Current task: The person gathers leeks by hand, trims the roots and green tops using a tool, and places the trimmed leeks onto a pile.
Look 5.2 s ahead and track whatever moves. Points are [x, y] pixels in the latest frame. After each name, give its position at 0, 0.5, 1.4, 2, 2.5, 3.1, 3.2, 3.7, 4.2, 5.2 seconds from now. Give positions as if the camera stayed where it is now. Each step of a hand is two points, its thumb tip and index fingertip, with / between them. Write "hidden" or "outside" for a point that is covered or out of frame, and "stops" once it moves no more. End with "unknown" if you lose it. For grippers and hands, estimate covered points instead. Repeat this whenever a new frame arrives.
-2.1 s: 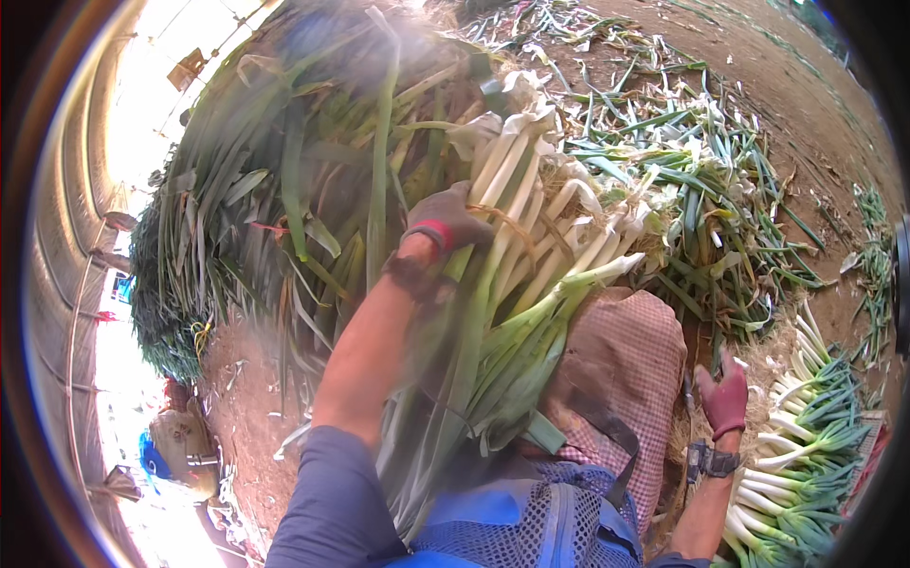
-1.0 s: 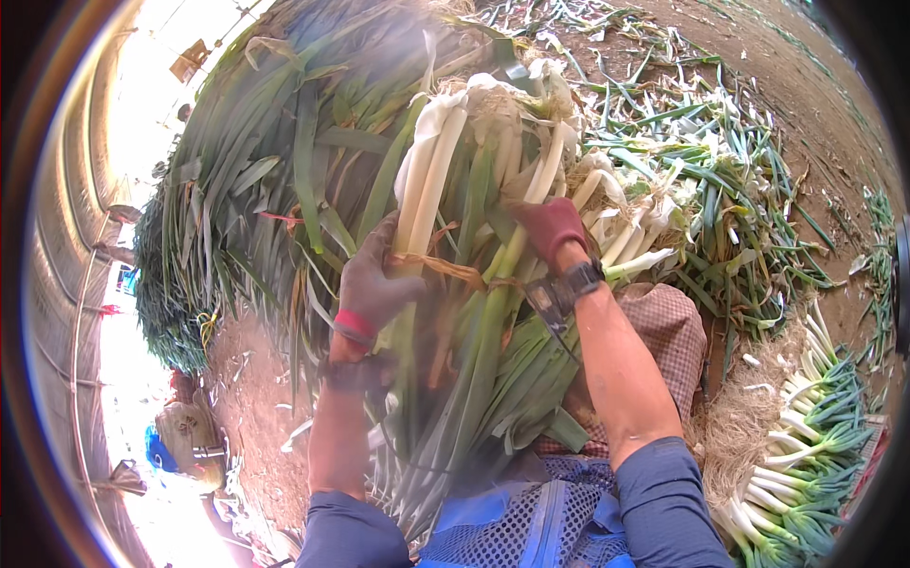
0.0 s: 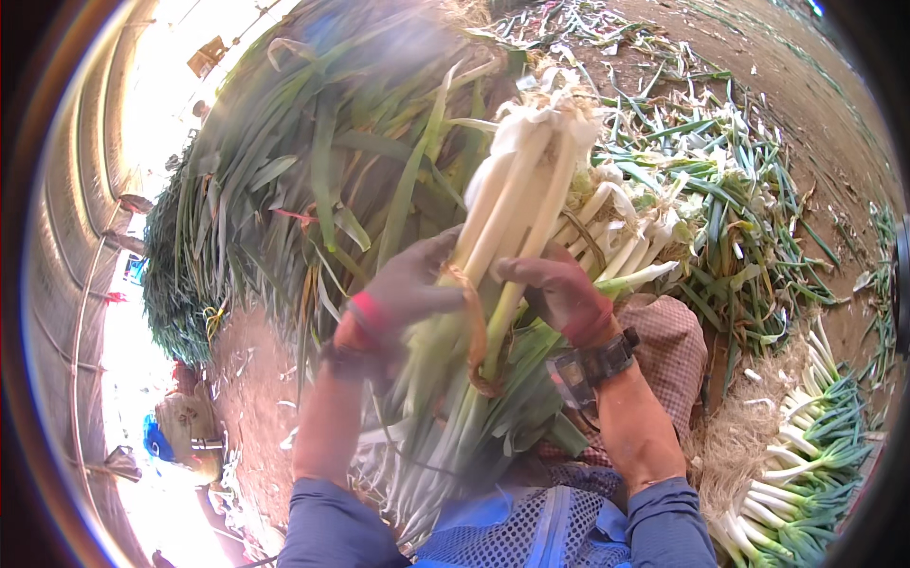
bunch of leeks: [469, 305] [479, 313] [474, 330] [485, 337] [469, 332] [481, 330] [481, 328] [486, 332] [487, 346] [484, 340]
brown straw tie: [476, 327] [489, 317] [508, 302] [503, 308] [356, 365] stops
left hand: [478, 295]/[480, 226] [506, 295]/[492, 213] [503, 314]/[495, 248] [478, 299]/[481, 274] [323, 319]/[296, 286] [535, 302]/[487, 231] [548, 306]/[488, 226] [516, 294]/[475, 235] [512, 340]/[485, 269] [515, 332]/[484, 261]
right hand: [512, 253]/[493, 236] [473, 263]/[478, 240] [526, 244]/[521, 219] [535, 235]/[518, 218] [542, 232]/[527, 213] [539, 232]/[529, 218] [537, 233]/[523, 221] [550, 212]/[512, 204] [605, 144]/[566, 149] [561, 178]/[560, 180]

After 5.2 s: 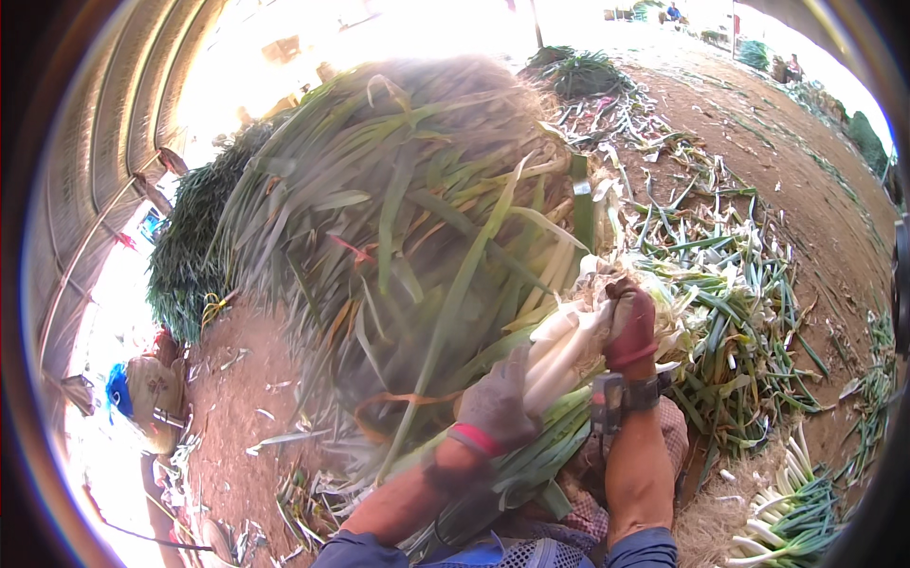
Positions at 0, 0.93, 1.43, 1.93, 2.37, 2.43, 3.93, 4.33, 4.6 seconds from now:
bunch of leeks: [505, 405] [441, 419] [502, 396] [499, 390] [518, 392] [517, 393] [822, 368] [825, 444] hidden
handful of leek skins and leaves: hidden [665, 266] [642, 286] [720, 312] [691, 399] [718, 316] hidden hidden hidden
left hand: [532, 403]/[519, 339] [472, 431]/[467, 406] [542, 400]/[558, 363] [516, 403]/[539, 367] [532, 400]/[548, 370] [542, 404]/[556, 375] [468, 346]/[471, 342] [499, 333]/[505, 317] [538, 332]/[549, 316]
right hand: [599, 284]/[596, 285] [679, 209]/[679, 226] [672, 207]/[673, 221] [795, 237]/[787, 252] [719, 383]/[726, 378] [758, 310]/[775, 300] unknown

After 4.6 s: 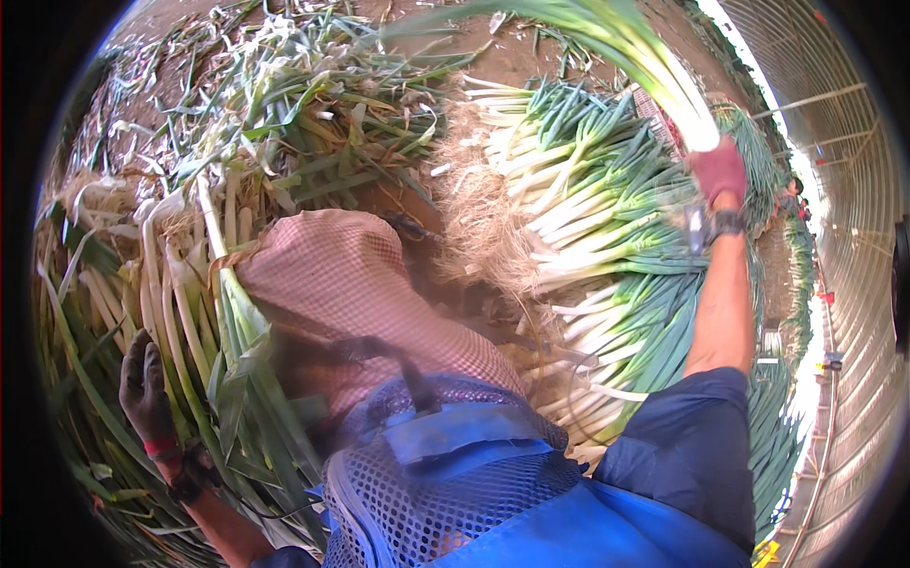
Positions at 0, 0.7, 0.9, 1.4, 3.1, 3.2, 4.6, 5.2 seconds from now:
bunch of leeks: [626, 43] [605, 275] stops
bunch of leeks: [206, 334] [206, 334] [206, 334] [224, 364] [202, 404] [199, 403] [184, 428] [161, 420]
left hand: [147, 352]/[139, 329] [195, 353]/[184, 336] [221, 326]/[205, 320] [281, 381]/[250, 342] [180, 386]/[169, 370] [177, 390]/[168, 373] [168, 394]/[164, 372] [194, 389]/[136, 357]
right hand: [694, 152]/[709, 143] [526, 214]/[528, 224] [386, 180]/[384, 192] [208, 239]/[224, 240] [193, 305]/[189, 313] [192, 305]/[188, 311] [156, 312]/[147, 313] [111, 318]/[110, 337]

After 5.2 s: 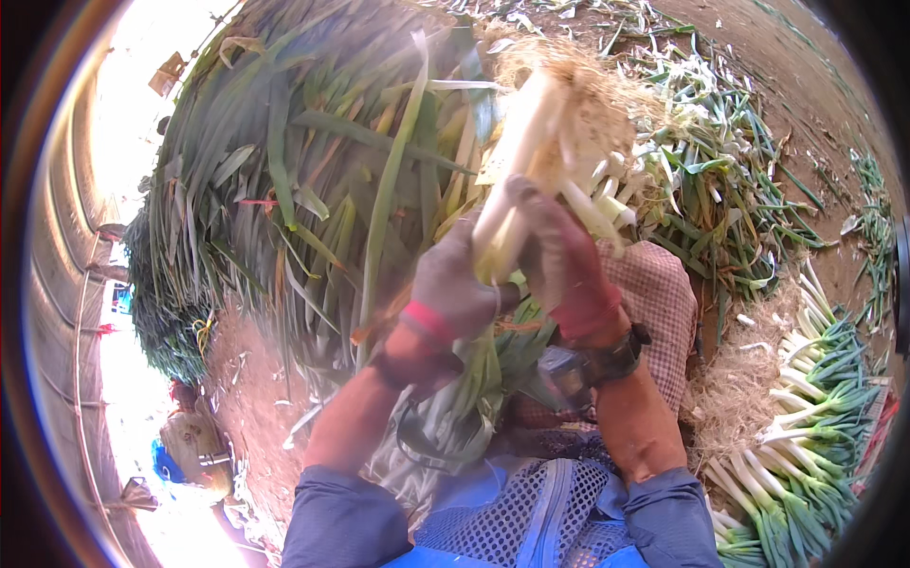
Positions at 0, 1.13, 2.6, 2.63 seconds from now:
bunch of leeks: [491, 284] [465, 297] [407, 308] [405, 310]
left hand: [512, 287]/[480, 206] [476, 324]/[466, 258] [417, 329]/[416, 276] [416, 331]/[414, 279]
right hand: [534, 174]/[502, 177] [532, 149]/[543, 110] [458, 241]/[479, 193] [458, 239]/[478, 211]

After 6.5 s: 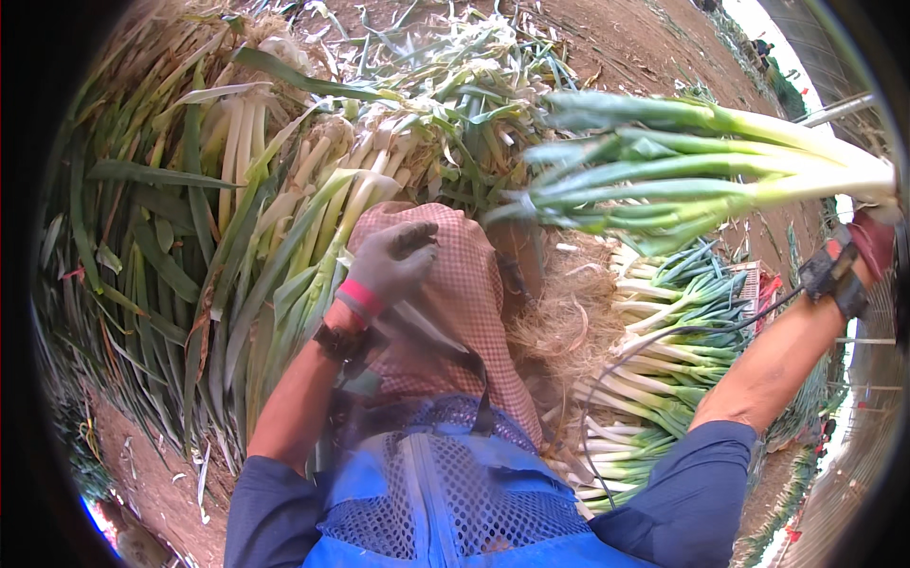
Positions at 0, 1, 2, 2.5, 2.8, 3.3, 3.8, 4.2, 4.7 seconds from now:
long green leek leaves: hidden hidden hidden [272, 250] [297, 268] [376, 77] [405, 82] stops
long yellow-green leek leaf: hidden hidden hidden hidden hidden hidden [305, 248] [336, 101] hidden
left hand: [432, 247]/[435, 224] [431, 225]/[438, 205] [320, 276]/[311, 249] [260, 266]/[232, 238] [296, 298]/[285, 277] [262, 244]/[248, 227] [306, 255]/[291, 238] [304, 256]/[287, 239] [290, 248]/[280, 240]

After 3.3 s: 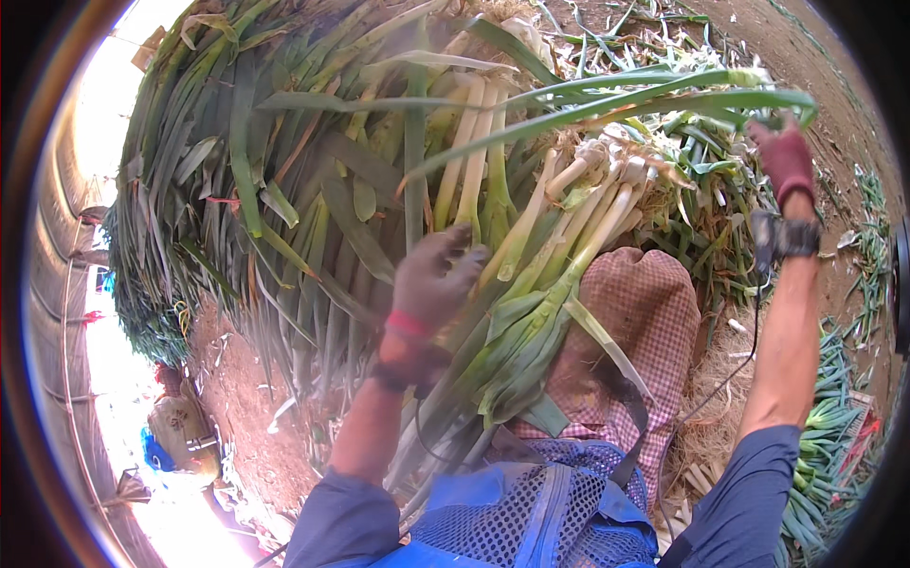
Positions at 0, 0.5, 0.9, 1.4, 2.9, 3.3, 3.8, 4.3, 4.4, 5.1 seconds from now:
bunch of leeks: [529, 291] [529, 291] [529, 291] [529, 291] [543, 263] [545, 270] [504, 267] [503, 230] [496, 221] [530, 232]
long green leek leaves: [626, 102] [680, 136] [680, 136] [680, 136] hidden hidden hidden hidden hidden hidden
long yellow-green leek leaf: hidden [513, 259] [572, 110] hidden hidden hidden hidden hidden hidden hidden
left hand: [475, 250]/[458, 223] [515, 270]/[500, 244] [514, 272]/[494, 244] [499, 257]/[484, 240] [545, 196]/[535, 196] [555, 230]/[541, 216] [518, 216]/[513, 189] [483, 174]/[467, 143] [484, 174]/[467, 145] [522, 186]/[520, 170]
right hand: [736, 115]/[749, 108] [554, 216]/[547, 211] [727, 115]/[743, 103] [607, 185]/[611, 182] [599, 212]/[608, 216] [599, 206]/[605, 214] [538, 190]/[528, 181] [544, 131]/[533, 133] [527, 129]/[520, 136] [564, 184]/[544, 182]

